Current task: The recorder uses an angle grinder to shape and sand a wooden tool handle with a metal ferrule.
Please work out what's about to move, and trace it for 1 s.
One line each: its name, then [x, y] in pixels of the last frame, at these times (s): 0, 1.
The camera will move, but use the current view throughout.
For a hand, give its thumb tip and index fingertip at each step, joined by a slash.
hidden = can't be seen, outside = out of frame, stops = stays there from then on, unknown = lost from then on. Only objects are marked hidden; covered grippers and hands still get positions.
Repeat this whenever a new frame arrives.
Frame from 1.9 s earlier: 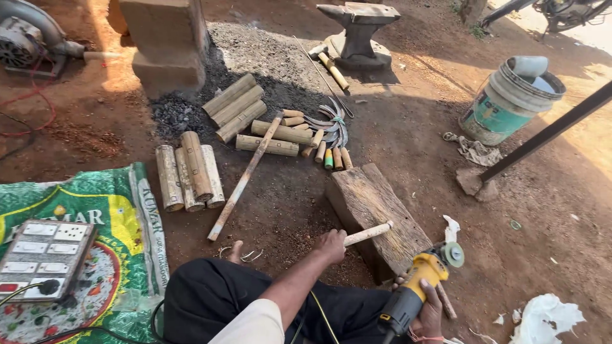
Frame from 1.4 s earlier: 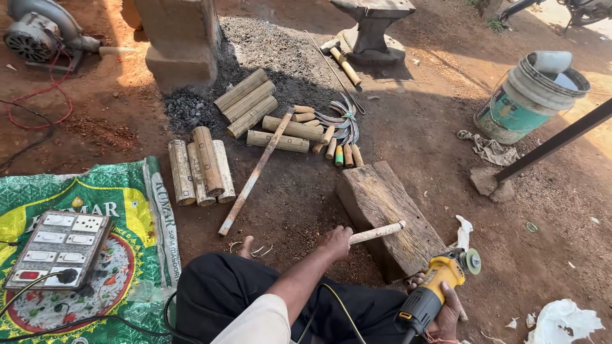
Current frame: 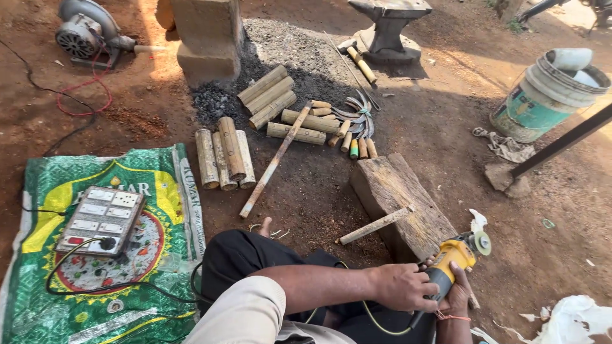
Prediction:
right hand: [453, 263]/[436, 254] [446, 270]/[429, 266]

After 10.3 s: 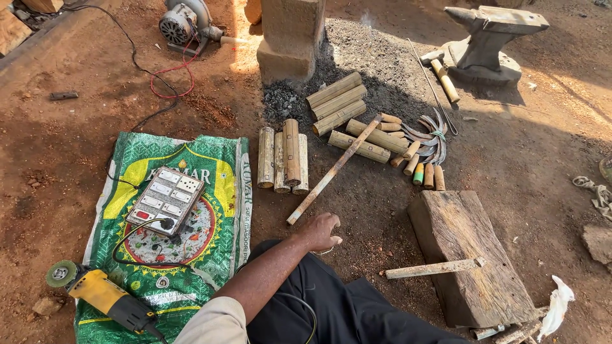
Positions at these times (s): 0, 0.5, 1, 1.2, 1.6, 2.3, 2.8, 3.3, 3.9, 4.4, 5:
left hand: [340, 241]/[336, 225] [332, 256]/[330, 242] [326, 253]/[324, 239] stops

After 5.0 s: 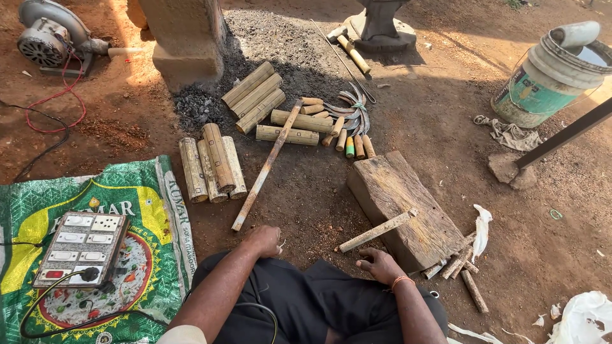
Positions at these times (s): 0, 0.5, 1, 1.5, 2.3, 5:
left hand: [279, 254]/[275, 241] [277, 253]/[275, 242] [281, 255]/[277, 242] [280, 255]/[276, 244] [121, 343]/[112, 342] unknown
right hand: [355, 262]/[360, 252] [297, 300]/[302, 291] [390, 248]/[394, 238] [407, 249]/[405, 245] [388, 236]/[386, 234] outside

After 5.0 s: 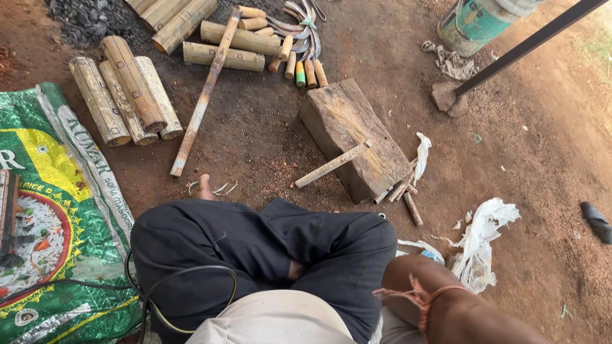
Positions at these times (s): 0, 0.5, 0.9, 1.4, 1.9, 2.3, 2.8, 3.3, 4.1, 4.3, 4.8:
yellow and black angle grinder: hidden hidden hidden outside [330, 169] [378, 171] [435, 207] [482, 264] [486, 301] [479, 292] [441, 227]
short pale rust-speckled rod: [332, 164] [332, 164] [332, 164] [332, 164] [332, 164] [332, 164] [332, 164] [349, 173] [386, 184] [379, 179] [382, 188]

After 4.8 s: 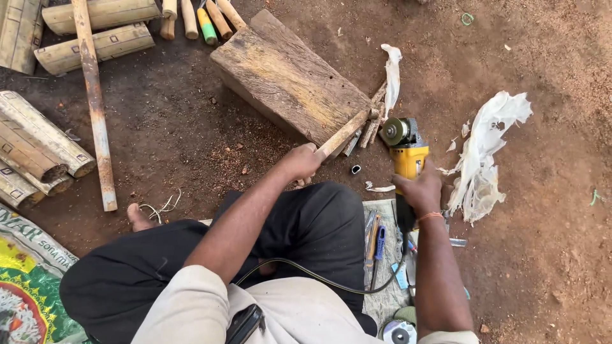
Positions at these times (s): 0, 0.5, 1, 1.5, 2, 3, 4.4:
yellow and black angle grinder: [408, 172] [438, 224] [423, 211] [399, 185] [400, 186] [397, 168] [397, 153]
short pale rust-speckled rod: [337, 140] [380, 122] [322, 136] [328, 130] [320, 124] [348, 123] [360, 129]
left hand: [321, 151]/[318, 158] [353, 128]/[352, 127] [307, 142]/[298, 133] [312, 142]/[304, 134] [295, 141]/[294, 130] [325, 136]/[324, 130] [335, 136]/[331, 138]
right hand: [395, 178]/[420, 163] [426, 220]/[442, 210] [406, 214]/[422, 201] [386, 194]/[405, 182] [386, 194]/[404, 182] [384, 181]/[403, 164] [385, 169]/[410, 151]

